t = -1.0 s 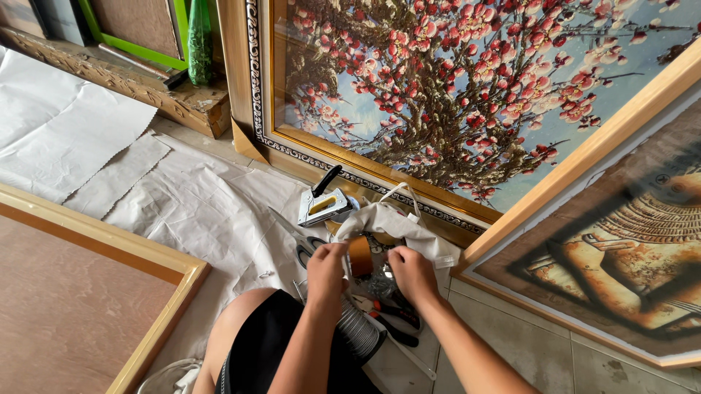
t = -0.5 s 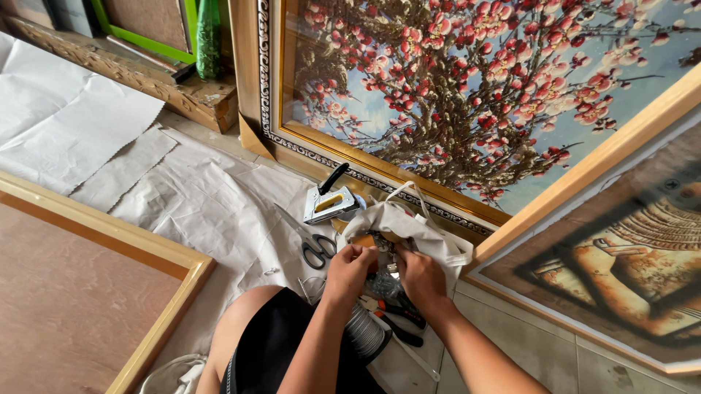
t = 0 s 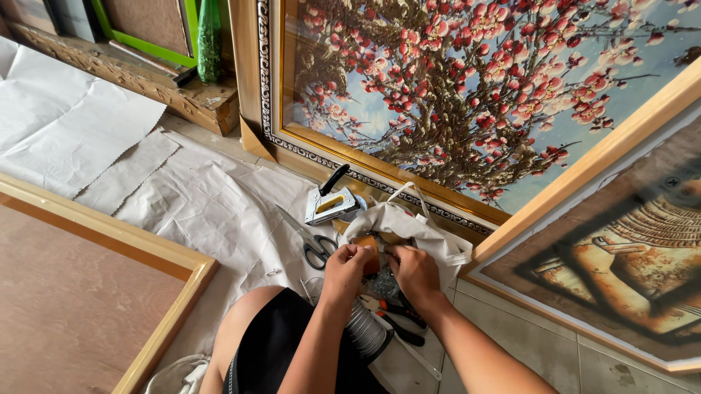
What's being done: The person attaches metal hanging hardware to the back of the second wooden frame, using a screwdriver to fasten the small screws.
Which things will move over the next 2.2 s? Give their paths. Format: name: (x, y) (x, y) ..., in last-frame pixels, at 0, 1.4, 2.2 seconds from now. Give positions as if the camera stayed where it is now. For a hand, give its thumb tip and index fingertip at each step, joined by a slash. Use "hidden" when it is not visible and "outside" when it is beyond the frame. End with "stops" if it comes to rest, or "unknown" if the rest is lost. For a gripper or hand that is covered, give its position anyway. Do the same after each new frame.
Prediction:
left hand: (371, 248)/(368, 255) (228, 268)/(250, 266) outside
right hand: (389, 257)/(387, 253) (304, 234)/(310, 239) outside

